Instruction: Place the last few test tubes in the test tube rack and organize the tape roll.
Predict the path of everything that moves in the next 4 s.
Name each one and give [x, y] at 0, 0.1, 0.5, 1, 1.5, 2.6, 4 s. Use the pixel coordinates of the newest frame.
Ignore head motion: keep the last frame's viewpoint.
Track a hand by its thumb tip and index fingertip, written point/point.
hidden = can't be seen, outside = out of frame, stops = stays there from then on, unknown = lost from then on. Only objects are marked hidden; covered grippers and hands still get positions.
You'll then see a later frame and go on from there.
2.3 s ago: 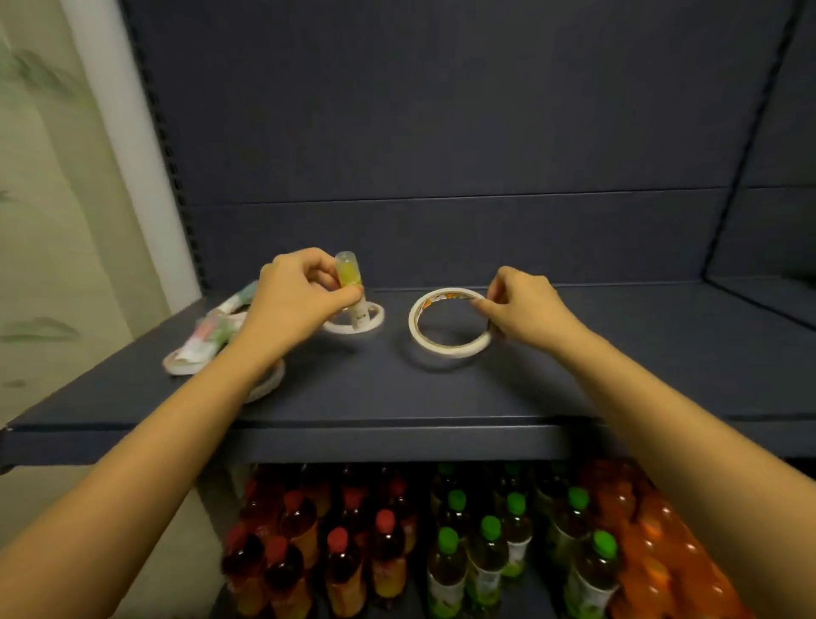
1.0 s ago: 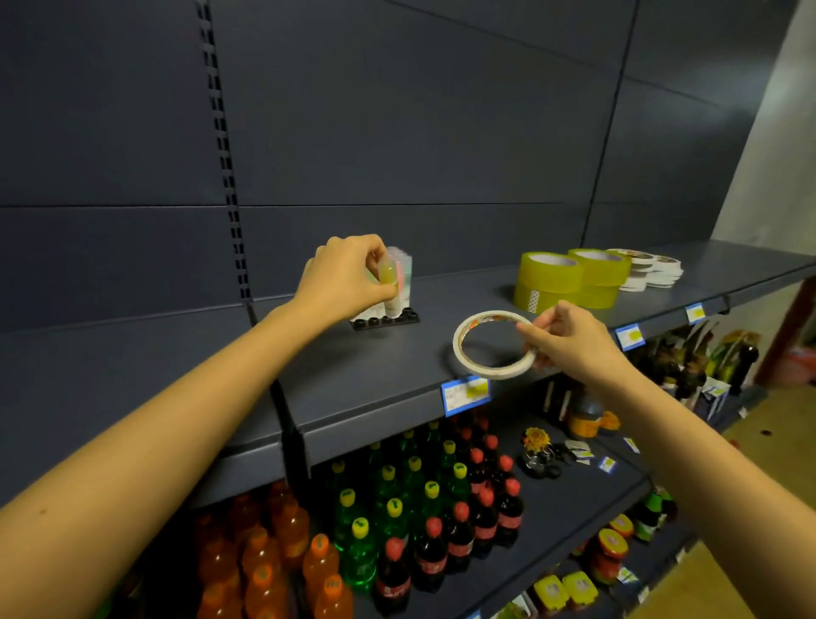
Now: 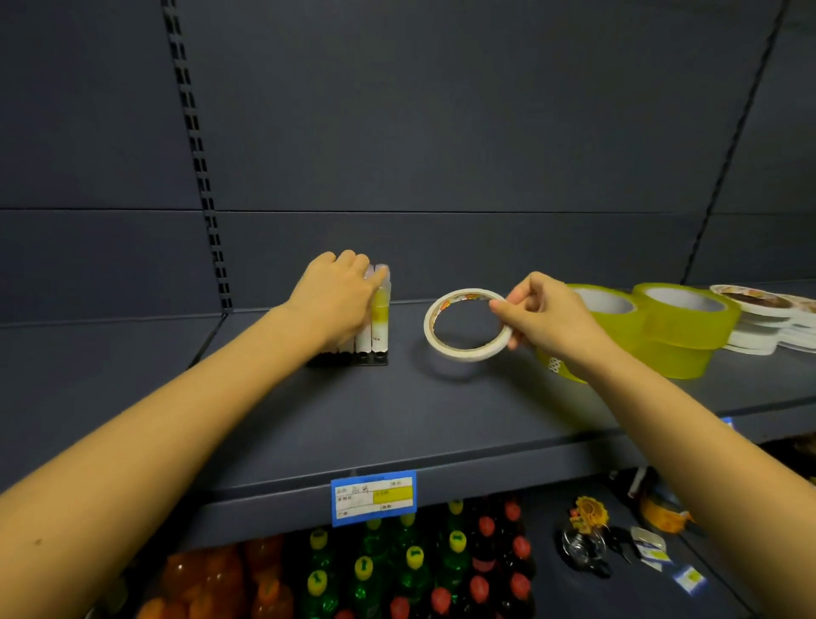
white tape roll: [468, 324] [473, 320] [588, 273] [758, 278] [739, 291] hidden hidden
left hand: [370, 284]/[388, 247] [373, 284]/[393, 248] [460, 277]/[447, 267] [554, 260]/[543, 253] [595, 314]/[580, 291] unknown
right hand: [488, 299]/[509, 305] [492, 294]/[513, 300] [616, 249]/[636, 256] [789, 262]/[814, 270] [773, 277]/[778, 269] outside outside

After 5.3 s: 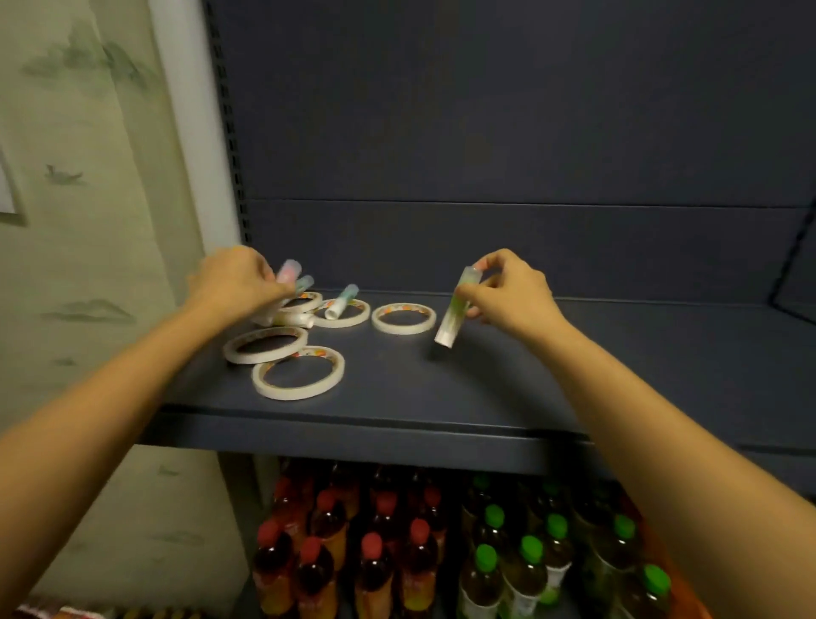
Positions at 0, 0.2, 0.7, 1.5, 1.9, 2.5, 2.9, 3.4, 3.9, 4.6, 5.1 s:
pink test tube: [279, 288] [410, 253] outside outside outside outside outside hidden hidden hidden hidden
green test tube: [458, 306] [608, 323] outside outside outside outside outside hidden hidden hidden hidden
left hand: [299, 269]/[271, 298] [419, 247]/[412, 249] outside outside outside outside outside outside outside/[801, 463] [335, 545]/[310, 566] [193, 372]/[174, 414]
right hand: [457, 287]/[468, 274] [601, 303]/[615, 289] outside outside outside outside outside outside outside [510, 427]/[486, 430] [346, 336]/[358, 343]

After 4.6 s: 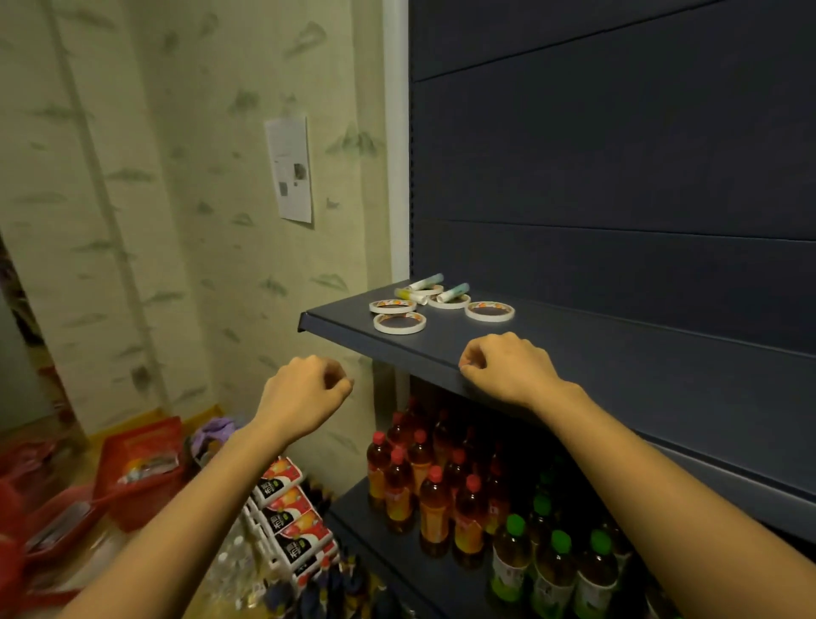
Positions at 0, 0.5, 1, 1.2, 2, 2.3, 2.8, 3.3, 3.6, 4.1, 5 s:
white tape roll: [393, 306] [393, 306] [391, 308] [377, 286] [486, 317] [747, 410] hidden hidden hidden hidden hidden
white tape roll: [399, 323] [399, 323] [399, 323] [399, 323] [572, 357] outside hidden hidden hidden hidden hidden
left hand: [352, 367]/[346, 378] [341, 302]/[329, 318] [379, 299]/[366, 309] [365, 278]/[350, 293] [478, 298]/[449, 315] [715, 369]/[660, 387] unknown
right hand: [463, 358]/[458, 361] [423, 304]/[434, 313] [432, 304]/[453, 328] [406, 297]/[436, 325] [605, 345]/[633, 386] outside unknown

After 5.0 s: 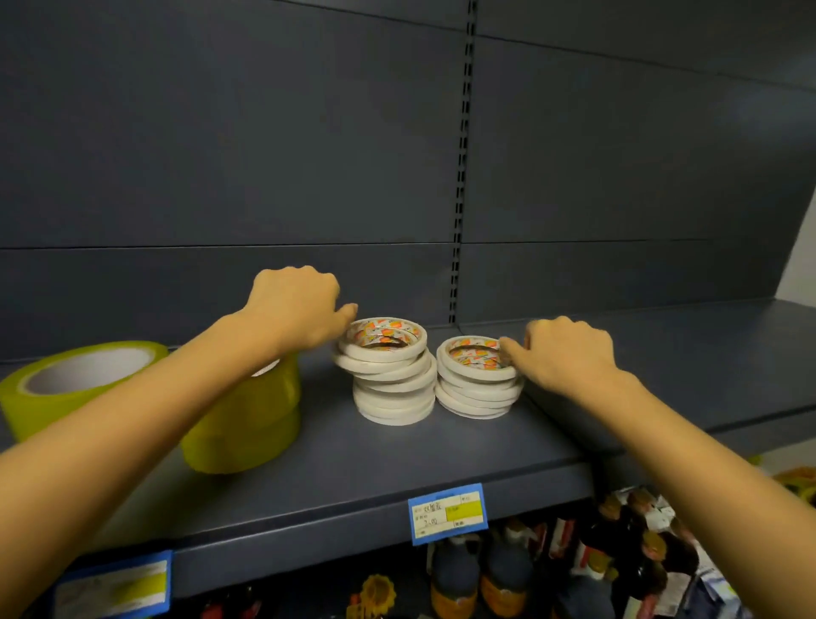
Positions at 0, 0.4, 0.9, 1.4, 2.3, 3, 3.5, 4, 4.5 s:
left hand: [359, 293]/[322, 310] [228, 299]/[199, 328] unknown
right hand: [500, 328]/[529, 337] [353, 301]/[369, 311] outside unknown

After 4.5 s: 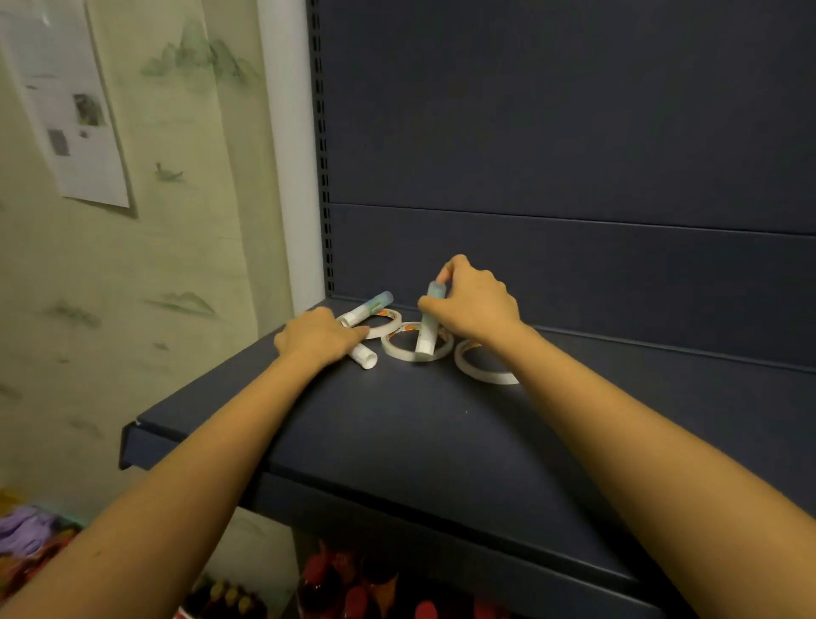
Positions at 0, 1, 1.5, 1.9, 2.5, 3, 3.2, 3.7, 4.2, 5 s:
yellow test tube: [357, 351] outside hidden hidden hidden hidden hidden hidden hidden hidden
blue test tube: [431, 319] outside hidden hidden hidden hidden hidden hidden hidden hidden
left hand: [368, 325]/[335, 337] outside unknown
right hand: [420, 296]/[442, 280] outside unknown

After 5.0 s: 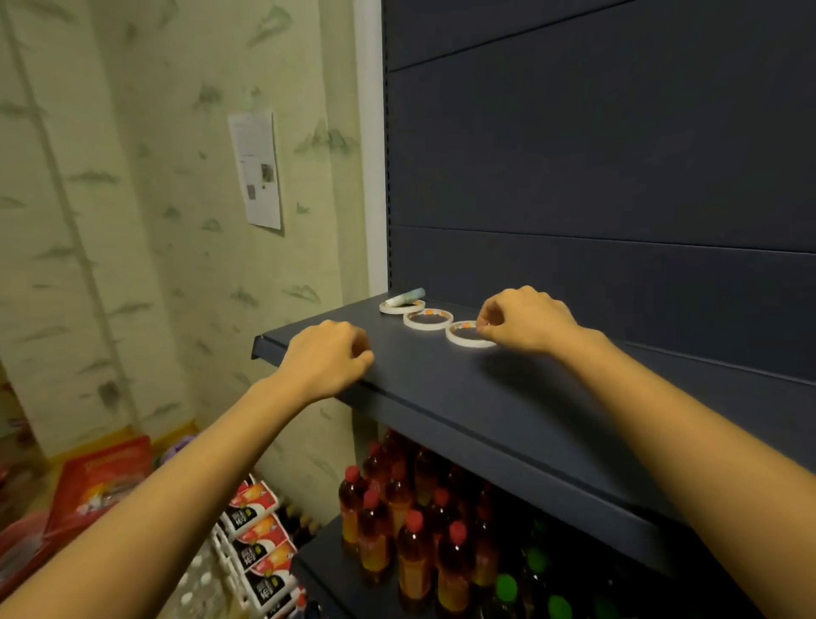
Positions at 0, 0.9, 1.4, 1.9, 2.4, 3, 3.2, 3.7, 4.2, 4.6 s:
blue test tube: [405, 297] [409, 294] [397, 271] [395, 265] [666, 340] hidden hidden hidden hidden hidden
white tape roll: [402, 306] [402, 306] [398, 304] [422, 299] [761, 403] hidden hidden hidden hidden hidden
left hand: [368, 345]/[366, 350] [407, 288]/[397, 287] [391, 266]/[387, 272] [390, 261]/[385, 261] [666, 341]/[659, 322] unknown
right hand: [476, 324]/[476, 326] [428, 300]/[436, 303] [407, 293]/[425, 301] [435, 285]/[452, 285] outside unknown

